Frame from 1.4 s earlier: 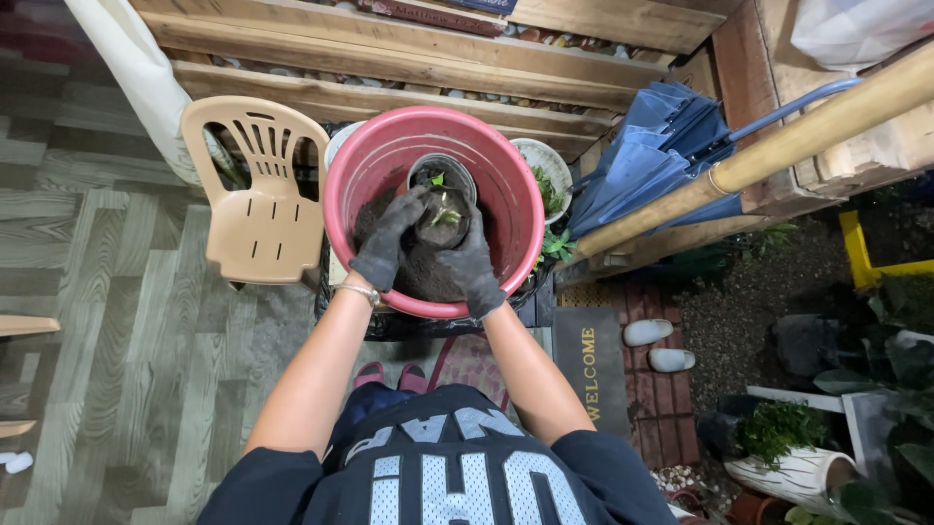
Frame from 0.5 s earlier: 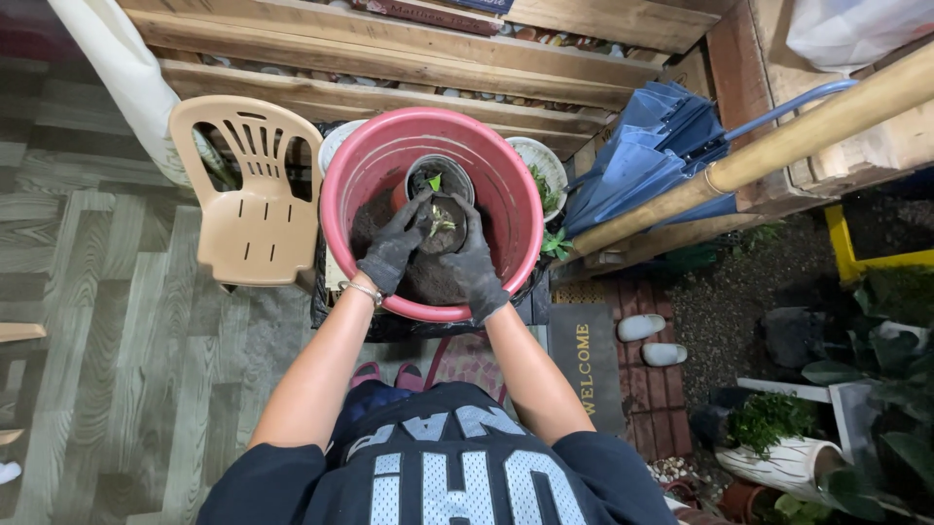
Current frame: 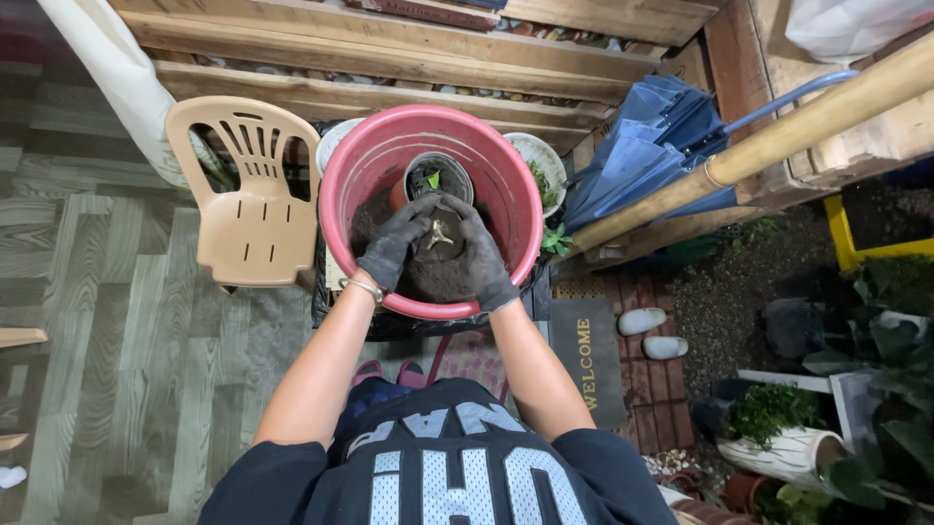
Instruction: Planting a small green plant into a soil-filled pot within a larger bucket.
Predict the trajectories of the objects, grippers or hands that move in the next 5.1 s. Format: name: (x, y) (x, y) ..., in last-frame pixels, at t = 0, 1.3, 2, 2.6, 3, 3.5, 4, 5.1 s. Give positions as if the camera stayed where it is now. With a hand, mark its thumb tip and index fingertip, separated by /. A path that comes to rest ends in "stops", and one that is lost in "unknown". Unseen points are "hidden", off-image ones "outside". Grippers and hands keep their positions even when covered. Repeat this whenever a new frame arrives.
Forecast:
small black soil bag with green seedling: (438, 235) (444, 243) (442, 225) (439, 225) (437, 224) (437, 220) (421, 221) (435, 226)
left hand: (425, 225)/(436, 199) (435, 233)/(444, 220) (437, 254)/(438, 199) (438, 239)/(435, 201) (439, 232)/(432, 194) (412, 202)/(429, 199) (395, 197)/(424, 197) (404, 199)/(418, 191)
right hand: (463, 232)/(446, 196) (454, 221)/(448, 210) (446, 240)/(450, 192) (458, 215)/(446, 192) (455, 213)/(440, 194) (460, 203)/(442, 185) (465, 215)/(469, 200) (460, 228)/(462, 215)

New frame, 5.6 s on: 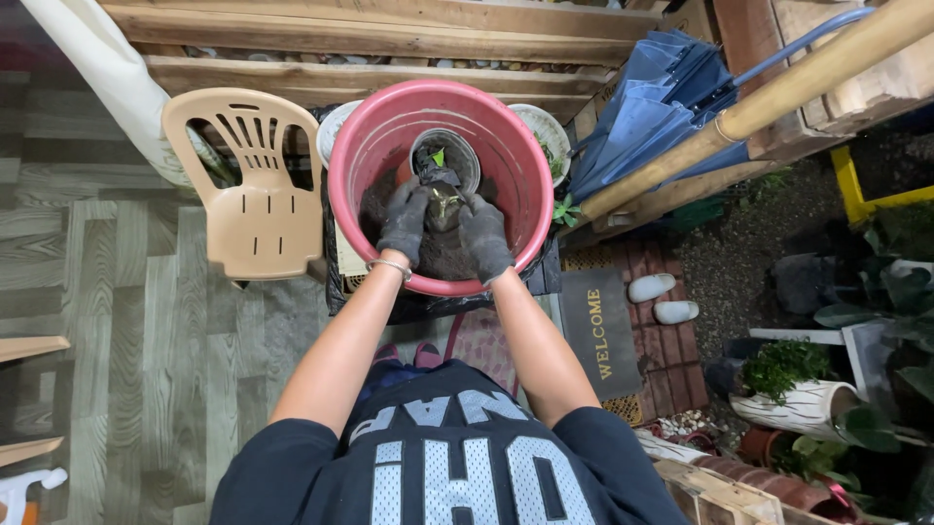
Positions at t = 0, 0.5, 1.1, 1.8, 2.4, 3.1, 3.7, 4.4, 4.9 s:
small black soil bag with green seedling: (442, 207) (444, 204) (529, 185) (540, 255) (542, 263) hidden hidden hidden hidden
black plastic nursery bag: hidden hidden (437, 176) (437, 176) (437, 176) (439, 185) (431, 173) (421, 198) (409, 198)
left hand: (424, 192)/(420, 179) (428, 197)/(423, 176) (412, 192)/(406, 176) (397, 202)/(397, 195) (413, 200)/(412, 191) (405, 209)/(405, 198) (411, 182)/(397, 158) (403, 189)/(412, 181) (387, 186)/(395, 165)
right hand: (463, 206)/(462, 193) (462, 204)/(462, 187) (560, 193)/(551, 180) (555, 248)/(554, 241) (557, 273)/(554, 256) (468, 195)/(440, 194) (458, 163)/(440, 154) (446, 193)/(438, 186) (453, 224)/(437, 197)

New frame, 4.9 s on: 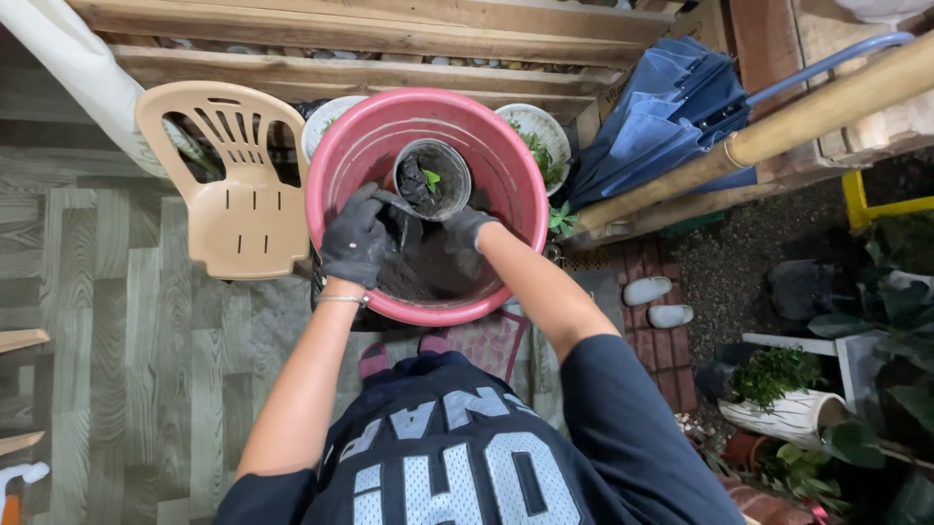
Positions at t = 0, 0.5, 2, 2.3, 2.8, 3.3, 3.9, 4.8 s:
left hand: (373, 219)/(382, 196) (372, 215)/(381, 195) (409, 238)/(420, 219) (376, 209)/(384, 196) (372, 214)/(378, 199) (370, 215)/(375, 199) (400, 239)/(411, 211) (403, 231)/(410, 208)
right hand: (446, 246)/(429, 216) (412, 261)/(409, 206) (427, 235)/(418, 214) (448, 237)/(431, 229) (393, 254)/(387, 242) (406, 285)/(390, 274) (441, 232)/(419, 207) (407, 224)/(408, 215)

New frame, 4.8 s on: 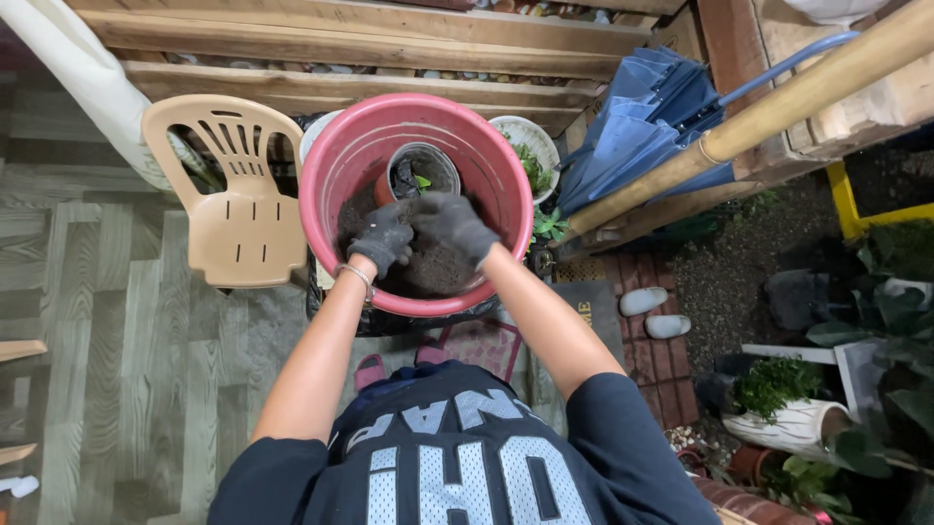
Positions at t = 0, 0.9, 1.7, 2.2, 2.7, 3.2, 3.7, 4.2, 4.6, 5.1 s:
black plastic nursery bag: (416, 223) (408, 219) (423, 214) (451, 208) (457, 180) (419, 174) (391, 162) (418, 170) (411, 167) (399, 187)
left hand: (409, 230)/(415, 208) (393, 215)/(404, 191) (410, 216)/(417, 189) (432, 198)/(437, 185) (418, 152)/(426, 131) (389, 163)/(418, 156) (361, 154)/(389, 140) (441, 207)/(386, 168) (382, 161)/(405, 149) (373, 172)/(399, 165)
right hand: (414, 221)/(414, 213) (425, 275)/(411, 273) (440, 193)/(439, 180) (470, 193)/(475, 191) (497, 158)/(492, 166) (462, 160)/(458, 150) (454, 172)/(457, 153) (436, 189)/(369, 188) (416, 195)/(375, 189) (449, 238)/(432, 229)

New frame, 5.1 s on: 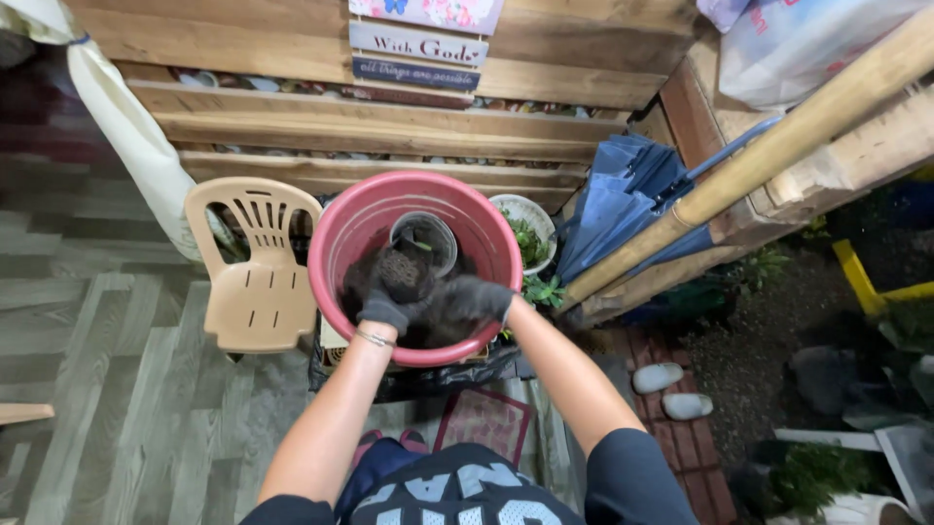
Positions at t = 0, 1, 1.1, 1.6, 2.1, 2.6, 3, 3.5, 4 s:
black plastic nursery bag: (403, 271) (421, 269) (419, 273) (421, 273) (411, 272) (425, 276) (423, 279) stops
left hand: (379, 259)/(403, 252) (393, 249)/(421, 242) (395, 250)/(424, 244) (398, 249)/(424, 247) (375, 261)/(406, 248) (389, 263)/(418, 253) (390, 263)/(416, 254) (403, 264)/(429, 256) (398, 261)/(421, 255)
right hand: (449, 319)/(433, 311) (432, 249)/(414, 241) (430, 257)/(413, 252) (436, 247)/(433, 238) (452, 312)/(443, 291) (436, 333)/(427, 320) (449, 348)/(443, 342) (453, 290)/(428, 266) (443, 276)/(417, 265)

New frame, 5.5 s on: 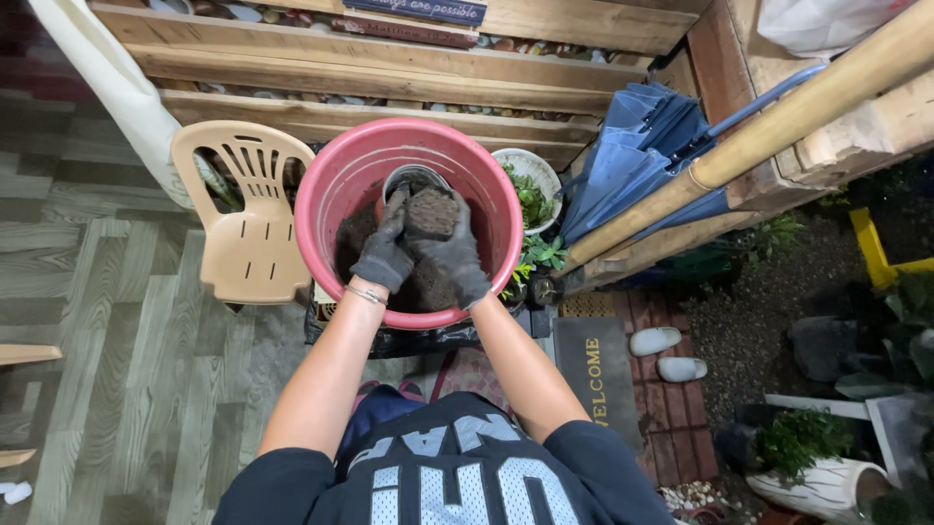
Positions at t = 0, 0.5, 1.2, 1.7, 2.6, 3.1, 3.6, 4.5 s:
black plastic nursery bag: (430, 217) (423, 222) (412, 230) (426, 215) (407, 219) (404, 228) (371, 233) (407, 248)
left hand: (397, 212)/(404, 191) (388, 212)/(416, 207) (384, 216)/(413, 211) (373, 228)/(408, 226) (369, 205)/(409, 197) (365, 225)/(394, 208) (336, 227)/(366, 208) (377, 227)/(408, 221)
right hand: (410, 237)/(452, 189) (403, 240)/(446, 186) (401, 254)/(446, 181) (409, 241)/(459, 172) (437, 231)/(451, 181) (391, 310)/(375, 304) (395, 323)/(392, 320) (427, 239)/(400, 224)

